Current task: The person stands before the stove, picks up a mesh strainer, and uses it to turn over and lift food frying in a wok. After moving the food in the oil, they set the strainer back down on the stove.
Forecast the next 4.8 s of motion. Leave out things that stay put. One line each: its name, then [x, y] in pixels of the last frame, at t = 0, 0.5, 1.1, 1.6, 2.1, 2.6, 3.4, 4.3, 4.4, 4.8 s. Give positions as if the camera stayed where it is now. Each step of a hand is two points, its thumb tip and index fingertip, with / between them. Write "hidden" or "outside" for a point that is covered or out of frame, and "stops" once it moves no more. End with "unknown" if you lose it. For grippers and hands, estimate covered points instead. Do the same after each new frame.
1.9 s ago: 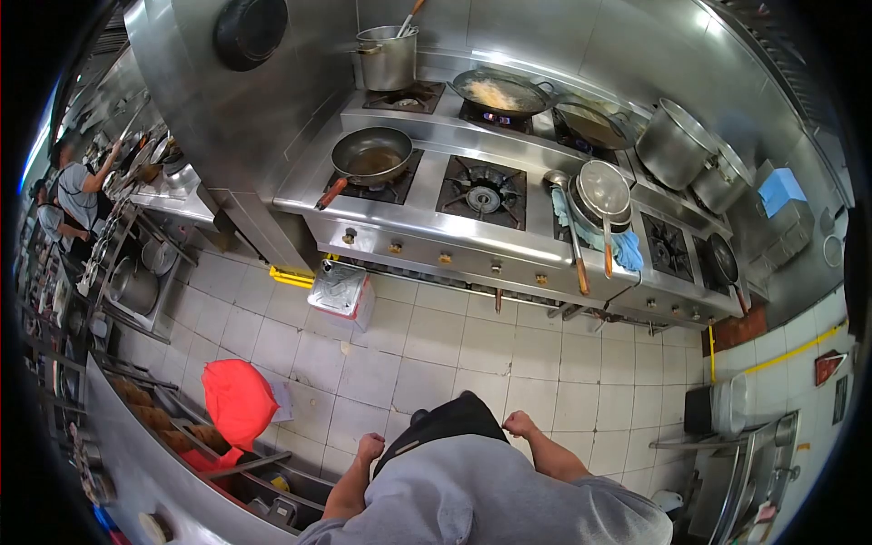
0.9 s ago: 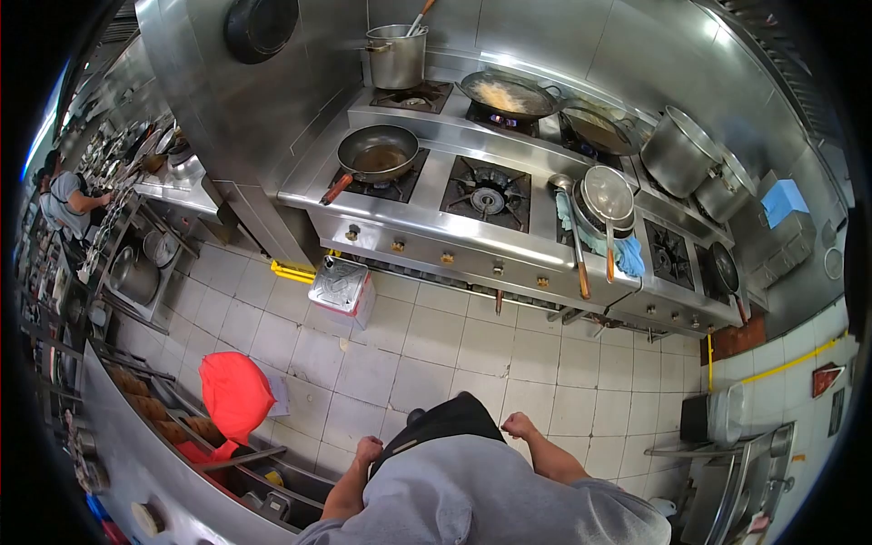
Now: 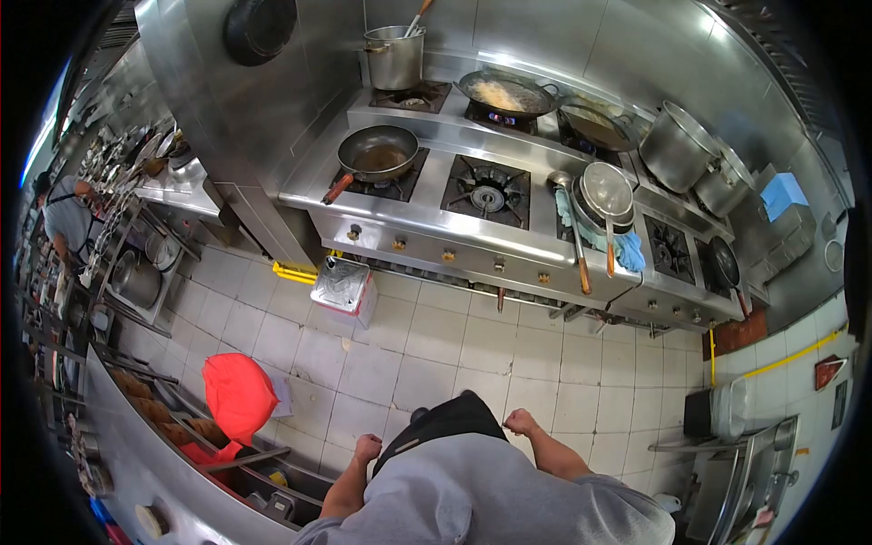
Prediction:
left hand: [379, 445]/[381, 443] [379, 447]/[381, 446] [380, 447]/[382, 446] [380, 447]/[381, 446] [380, 448]/[382, 447] [382, 449]/[383, 447] [380, 450]/[381, 447] [389, 439]/[389, 437] [390, 440]/[391, 438] [402, 436]/[400, 435]
right hand: [505, 424]/[511, 428] [505, 427]/[510, 431] [504, 427]/[508, 429] [504, 427]/[508, 430] [503, 425]/[509, 430] [504, 427]/[508, 430] [501, 426]/[506, 430] [511, 406]/[517, 410] [513, 403]/[517, 407] [520, 372]/[525, 376]

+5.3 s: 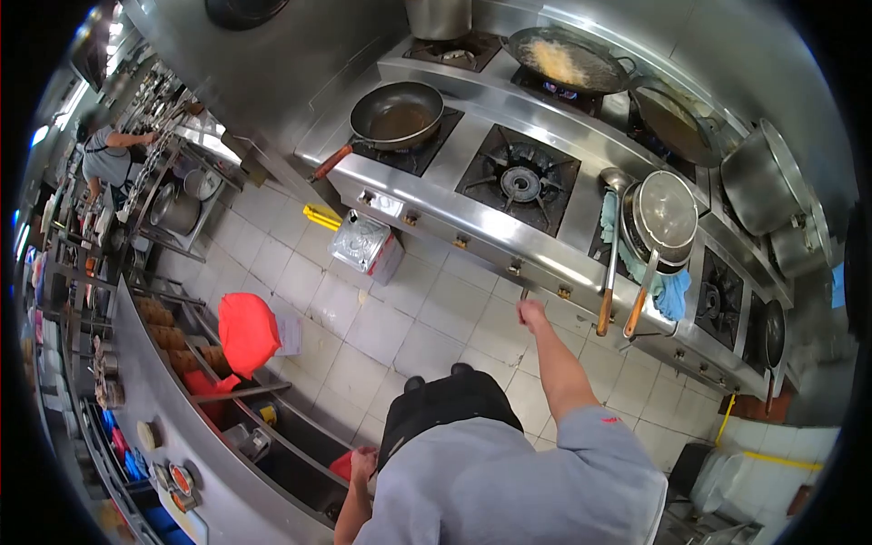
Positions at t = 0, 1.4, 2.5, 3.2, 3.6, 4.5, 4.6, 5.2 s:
mesh strainer with wooden handle: [668, 211] [668, 211] [607, 65] [566, 65] [575, 71] [598, 64] [600, 60] [610, 58]
left hand: [373, 452]/[373, 450] [356, 377]/[358, 375] [368, 384]/[369, 382] [383, 391]/[386, 389] [385, 375]/[386, 371] [387, 385]/[389, 382] [385, 388]/[388, 384] [388, 393]/[391, 389]
right hand: [518, 304]/[519, 310] [639, 346]/[618, 340] [618, 114]/[621, 115] [599, 94]/[594, 95] [603, 100]/[598, 101] [608, 104]/[610, 108] [610, 100]/[614, 102] [621, 104]/[626, 104]

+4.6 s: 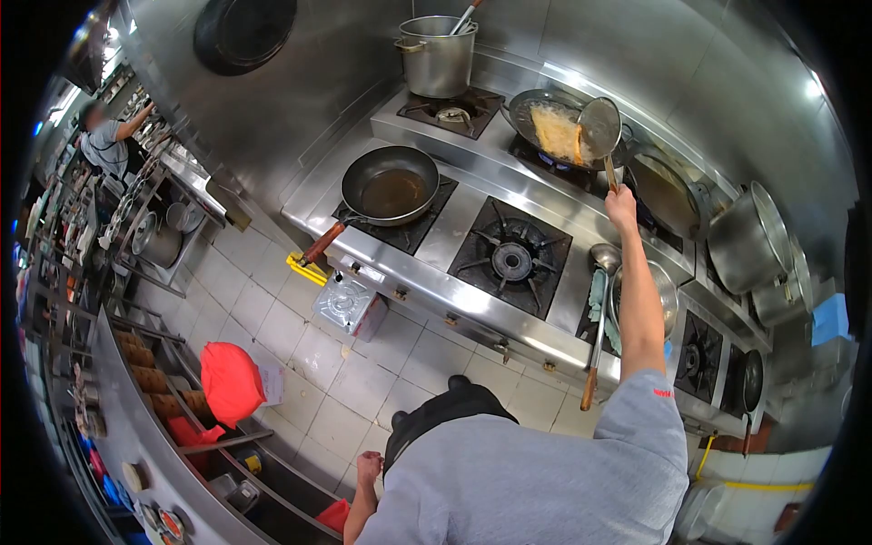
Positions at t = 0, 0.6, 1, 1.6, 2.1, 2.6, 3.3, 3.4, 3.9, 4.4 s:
mesh strainer with wooden handle: [599, 131] [611, 129] [590, 145] [571, 141] [584, 143] [599, 135] [605, 130] [601, 135] [565, 139] [566, 138]
right hand: [613, 191]/[616, 191] [624, 196]/[628, 194] [619, 186]/[617, 191] [606, 190]/[600, 191] [613, 193]/[612, 198] [623, 199]/[627, 199] [635, 196]/[638, 193] [628, 194]/[630, 194] [602, 183]/[601, 185] [598, 188]/[599, 193]

